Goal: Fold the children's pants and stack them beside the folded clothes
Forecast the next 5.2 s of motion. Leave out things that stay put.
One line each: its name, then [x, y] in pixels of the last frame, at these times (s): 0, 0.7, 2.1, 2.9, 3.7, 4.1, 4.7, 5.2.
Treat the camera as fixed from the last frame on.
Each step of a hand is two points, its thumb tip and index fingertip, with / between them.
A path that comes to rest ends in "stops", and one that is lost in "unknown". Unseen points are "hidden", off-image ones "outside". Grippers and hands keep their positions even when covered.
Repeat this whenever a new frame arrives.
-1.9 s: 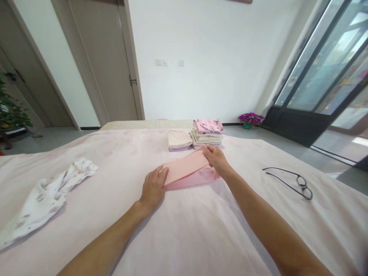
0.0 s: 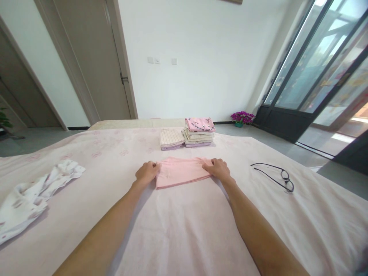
pink children's pants: [183, 172] [162, 175] [157, 178] [153, 177] [167, 180] [169, 173] [171, 172] [173, 172]
left hand: [160, 165]/[156, 169] [139, 163]/[136, 163] [144, 178]/[145, 167] [127, 177]/[124, 182] [162, 167]/[166, 165] [159, 168]/[163, 165] [161, 184]/[165, 166] [161, 187]/[168, 175]
right hand: [204, 165]/[211, 164] [187, 167]/[192, 162] [168, 175]/[172, 163] [149, 192]/[152, 175] [161, 169]/[162, 172] [175, 173]/[170, 167] [174, 168]/[173, 156] [186, 175]/[182, 161]

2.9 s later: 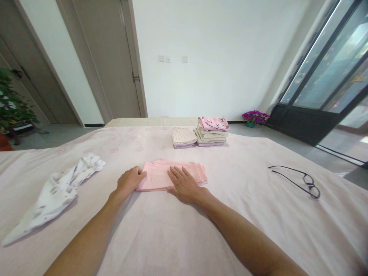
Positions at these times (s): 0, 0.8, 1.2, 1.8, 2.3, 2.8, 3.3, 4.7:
pink children's pants: [168, 174] [183, 178] [185, 172] [188, 170] [188, 171] [189, 171] [192, 173] [186, 164]
left hand: [145, 173]/[141, 177] [179, 165]/[182, 164] [176, 166]/[179, 163] [177, 181]/[181, 164] [177, 184]/[184, 173] [180, 193]/[188, 180] [186, 176]/[184, 165] [164, 165]/[161, 157]
right hand: [167, 189]/[168, 172] [178, 167]/[178, 170] [191, 171]/[186, 165] [191, 166]/[188, 155] [201, 174]/[196, 160] [204, 178]/[199, 162] [201, 178]/[203, 167] [197, 157]/[196, 151]

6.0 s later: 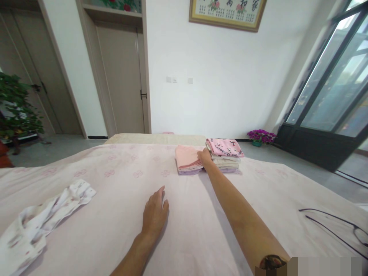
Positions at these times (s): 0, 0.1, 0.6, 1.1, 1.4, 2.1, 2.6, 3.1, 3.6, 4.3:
white printed children's pants: [37, 222] [37, 222] [37, 222] [37, 222] [37, 222] [37, 222] [8, 242] [77, 239] [136, 239] [168, 215]
left hand: [164, 202]/[163, 188] [164, 202]/[163, 188] [165, 202]/[167, 191] [165, 203]/[167, 193] [167, 204]/[170, 196] [127, 202]/[124, 190] [52, 210]/[53, 206] [126, 214]/[130, 193] [130, 227]/[131, 213] [102, 213]/[103, 211]
right hand: [195, 149]/[198, 146] [195, 151]/[198, 144] [179, 168]/[183, 155] [184, 170]/[186, 156] [200, 188]/[200, 173] [203, 218]/[202, 202] [204, 217]/[203, 204] [205, 217]/[199, 207] [199, 247]/[192, 224] [224, 207]/[223, 194]

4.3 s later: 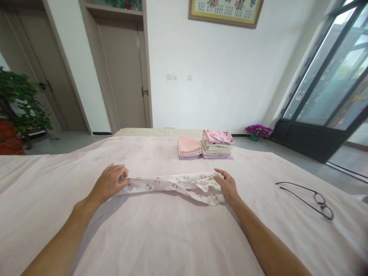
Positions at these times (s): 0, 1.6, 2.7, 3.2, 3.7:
white printed children's pants: [173, 186] [176, 193] [175, 194] [176, 193] [173, 199]
right hand: [215, 177]/[215, 170] [222, 172]/[218, 176] unknown

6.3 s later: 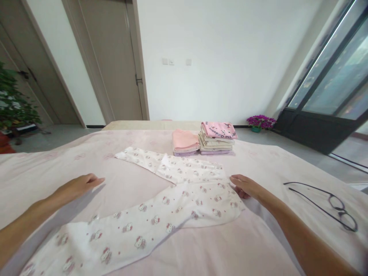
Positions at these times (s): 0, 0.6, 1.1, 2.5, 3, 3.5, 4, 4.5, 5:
white printed children's pants: [175, 195] [170, 195] [171, 203] [171, 203] [177, 198] [176, 196] [171, 198] stops
right hand: [228, 178]/[229, 179] [233, 193]/[234, 181] [233, 189]/[230, 182] [201, 176]/[201, 166] [201, 176]/[201, 166] [203, 173]/[206, 164] [202, 173]/[204, 164] [206, 171]/[209, 163] [206, 171]/[209, 163]

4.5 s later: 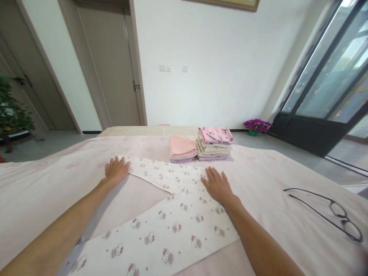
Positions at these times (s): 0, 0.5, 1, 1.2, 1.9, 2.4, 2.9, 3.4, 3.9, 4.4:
white printed children's pants: [173, 205] [173, 205] [173, 205] [173, 205] [173, 205] [173, 205] [173, 205] [162, 210] [154, 219] [146, 222]
left hand: [130, 162]/[125, 159] [147, 268]/[158, 231] [69, 267]/[84, 232] [66, 264]/[80, 231] [39, 246]/[45, 226] [76, 251]/[88, 221] [72, 230]/[77, 211] [71, 229]/[76, 211] [68, 230]/[73, 213] [62, 218]/[74, 203]
right hand: [203, 179]/[206, 169] [204, 178]/[207, 169] [181, 211]/[184, 190] [196, 212]/[197, 193] [213, 203]/[213, 187] [214, 204]/[212, 188] [203, 176]/[201, 174] [192, 168]/[192, 168] [184, 194]/[180, 194] [221, 239]/[206, 232]

